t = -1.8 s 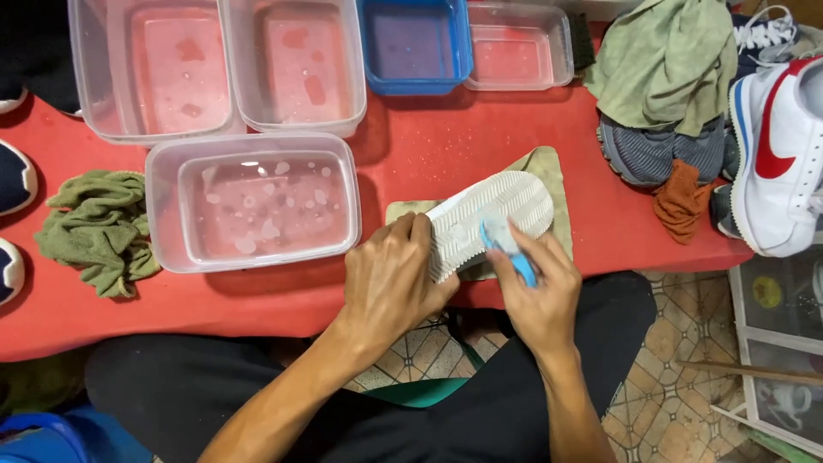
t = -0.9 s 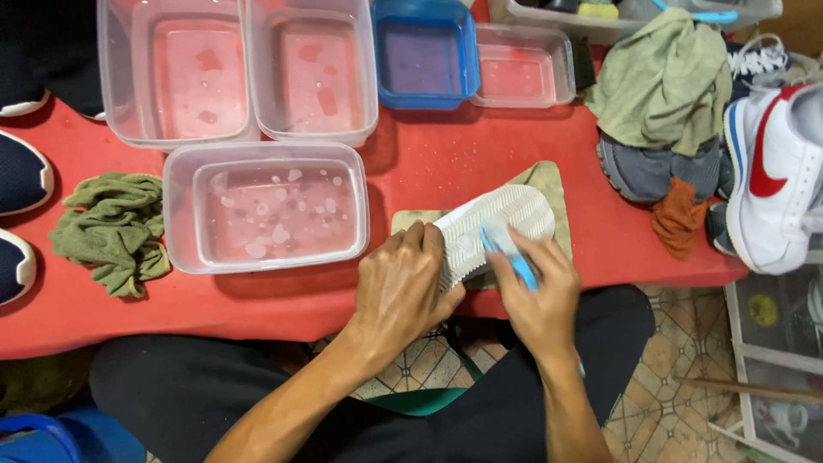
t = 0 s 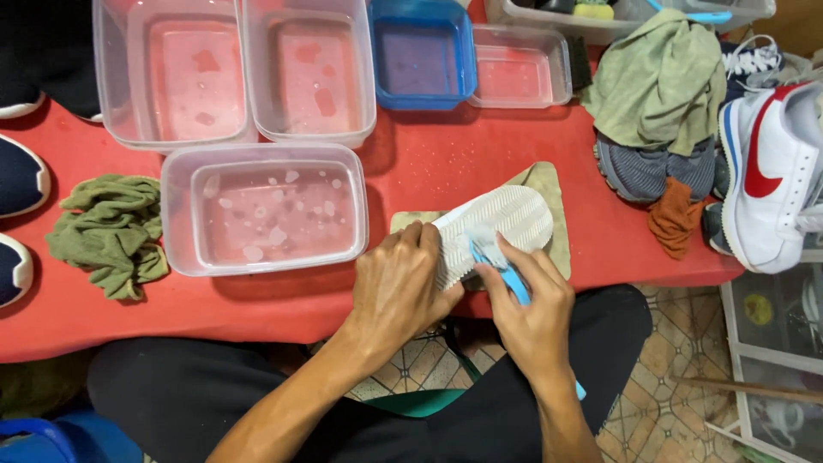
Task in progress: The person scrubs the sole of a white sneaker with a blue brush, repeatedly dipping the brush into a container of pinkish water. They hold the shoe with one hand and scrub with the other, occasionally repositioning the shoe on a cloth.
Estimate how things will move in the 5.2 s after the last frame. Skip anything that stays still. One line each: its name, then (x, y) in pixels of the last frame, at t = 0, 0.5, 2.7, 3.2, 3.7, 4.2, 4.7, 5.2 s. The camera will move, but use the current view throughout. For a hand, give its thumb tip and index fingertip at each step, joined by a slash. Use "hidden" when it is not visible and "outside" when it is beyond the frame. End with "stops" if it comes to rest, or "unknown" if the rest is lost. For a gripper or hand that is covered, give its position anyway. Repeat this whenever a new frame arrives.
blue scrub brush: (519, 291) (509, 256) (534, 267) (530, 268) (529, 270) (531, 290) (539, 276) (573, 272)
right hand: (476, 265)/(493, 241) (464, 231)/(481, 206) (502, 247)/(521, 227) (500, 244)/(519, 226) (506, 250)/(526, 229) (492, 259)/(512, 239) (492, 247)/(506, 226) (510, 248)/(519, 224)

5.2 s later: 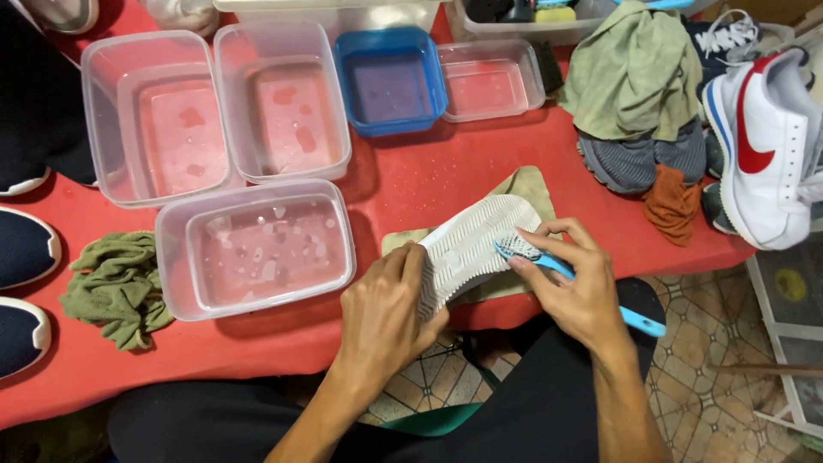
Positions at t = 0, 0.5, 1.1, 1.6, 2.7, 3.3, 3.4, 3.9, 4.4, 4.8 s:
blue scrub brush: (568, 275) (550, 249) (556, 241) (542, 245) (491, 308) (483, 307) (497, 332) (490, 310) (524, 308) (494, 322)
right hand: (502, 258)/(508, 233) (505, 237)/(508, 210) (510, 242)/(510, 212) (490, 242)/(494, 213) (446, 284)/(455, 254) (440, 286)/(450, 248) (450, 304)/(459, 266) (454, 283)/(469, 256) (483, 281)/(503, 255) (468, 290)/(483, 264)

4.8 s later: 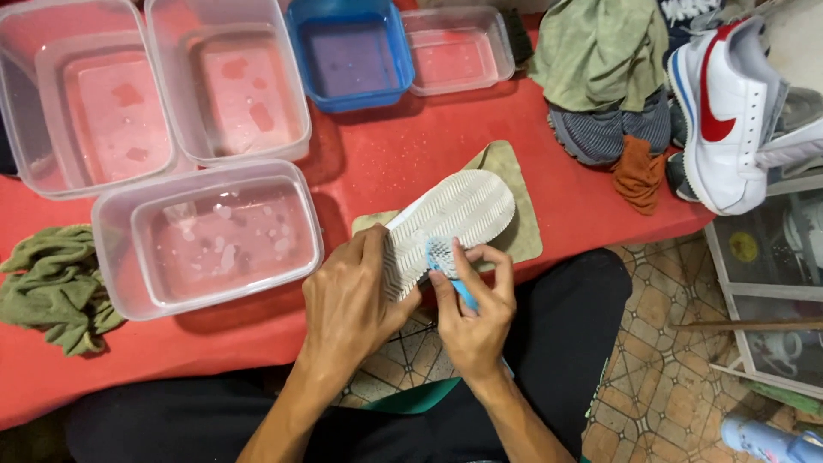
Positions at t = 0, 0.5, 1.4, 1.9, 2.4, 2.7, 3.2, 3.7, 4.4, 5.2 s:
white sneaker with red swoosh: (423, 235) (420, 235) (417, 242) (419, 248) (488, 240) (496, 243) (491, 242) (485, 242) (507, 244) (497, 241)
blue scrub brush: (468, 301) (496, 291) (511, 287) (509, 294) (528, 317) (519, 324) (512, 326) (489, 347) (515, 331) (599, 244)
left hand: (419, 293)/(382, 238) (418, 293)/(381, 241) (412, 292)/(379, 240) (405, 315)/(381, 244) (437, 318)/(399, 261) (441, 320)/(395, 276) (434, 315)/(386, 280) (444, 322)/(391, 297) (486, 336)/(450, 327) (433, 317)/(440, 308)
right hand: (441, 270)/(455, 243) (455, 263)/(465, 235) (469, 270)/(476, 243) (458, 284)/(495, 237) (503, 292)/(518, 279) (496, 302)/(525, 291) (488, 304)/(517, 298) (456, 326)/(492, 285) (476, 313)/(515, 274) (508, 286)/(522, 211)

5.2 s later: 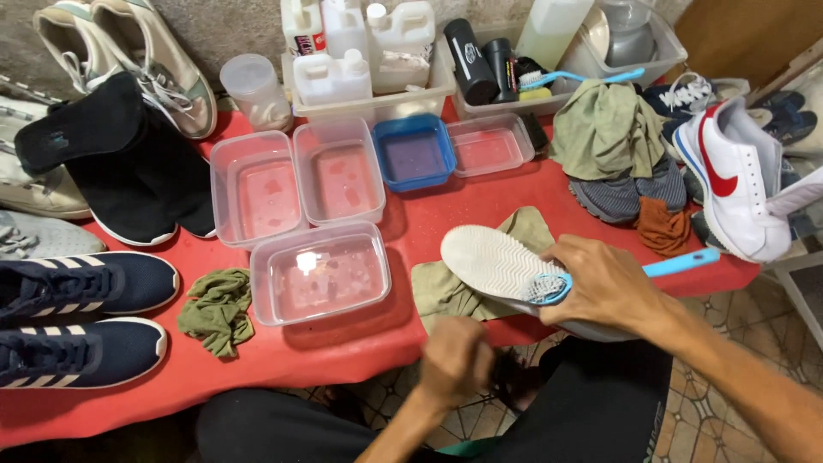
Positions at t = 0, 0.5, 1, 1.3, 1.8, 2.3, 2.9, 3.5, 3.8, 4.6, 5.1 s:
white sneaker with red swoosh: (530, 277) (582, 244) (498, 272) (482, 273) (485, 271) stops
blue scrub brush: (617, 275) (674, 243) (584, 236) (565, 239) (402, 245) (390, 248) (407, 235) (492, 149) (549, 138) (545, 174) (567, 187)
flat khaki cloth: (473, 280) (484, 272) (465, 242) stops
left hand: (477, 334)/(482, 325) (409, 264)/(417, 246) (494, 330)/(462, 250) (464, 325)/(458, 247) (479, 319)/(458, 280) (475, 313)/(460, 285) (472, 323)/(450, 283) (483, 314)/(454, 257) stops
right hand: (542, 314)/(549, 253) (589, 283)/(601, 217) (543, 307)/(516, 250) (523, 287)/(496, 242) (364, 265)/(350, 255) (357, 269)/(355, 272) (376, 253)/(378, 247) (476, 152)/(470, 138) (530, 135)/(535, 132) (522, 151)/(528, 150) (543, 163)/(547, 154)

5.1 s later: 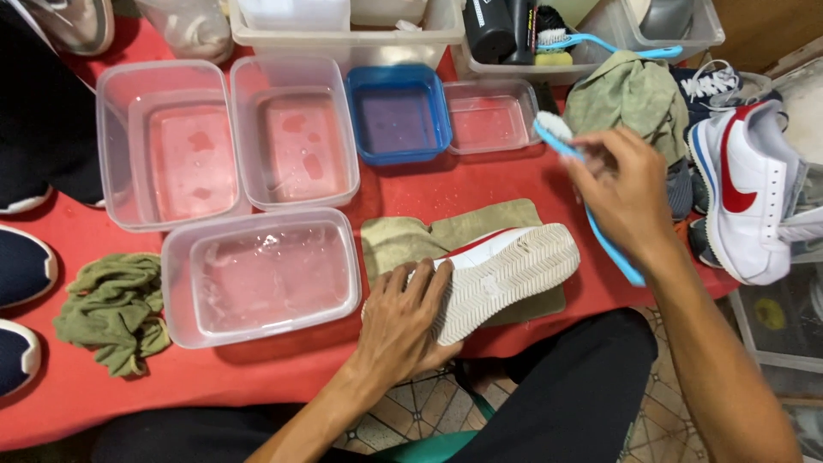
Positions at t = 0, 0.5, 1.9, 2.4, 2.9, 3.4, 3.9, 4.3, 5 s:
blue scrub brush: (586, 195) (571, 331) (525, 335) (536, 324) (551, 316) (564, 309) (582, 279) (577, 298) (591, 285)
right hand: (563, 161)/(569, 150) (542, 303)/(548, 289) (495, 309)/(504, 285) (497, 298)/(512, 274) (510, 292)/(526, 268) (528, 270)/(545, 250) (533, 262)/(548, 242) (543, 274)/(553, 248) (525, 276)/(546, 261)

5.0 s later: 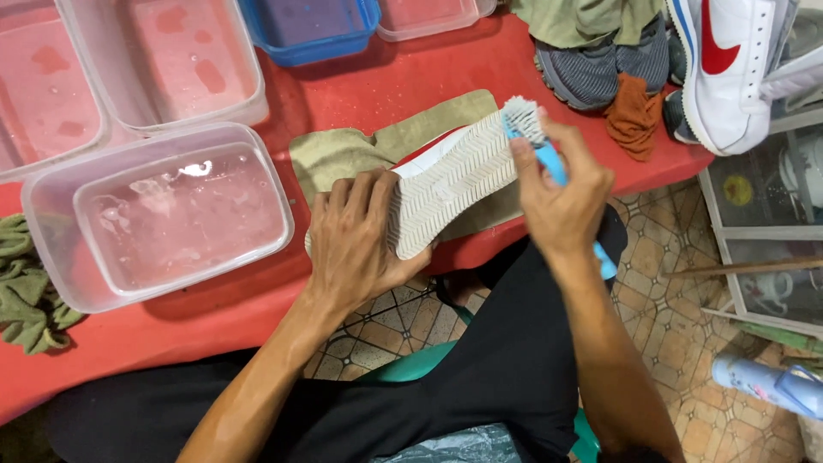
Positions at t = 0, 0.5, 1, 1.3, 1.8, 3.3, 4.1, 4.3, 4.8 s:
blue scrub brush: (557, 175) (524, 205) (544, 179) (548, 174) (512, 213) (508, 243) (533, 228) (535, 226) (493, 242)
right hand: (483, 176)/(505, 155) (504, 142)/(524, 123) (497, 151)/(513, 116) (510, 146)/(526, 118) (479, 175)/(490, 146) (478, 216)/(491, 184) (486, 218)/(504, 196) (490, 217)/(510, 195) (472, 221)/(487, 195)

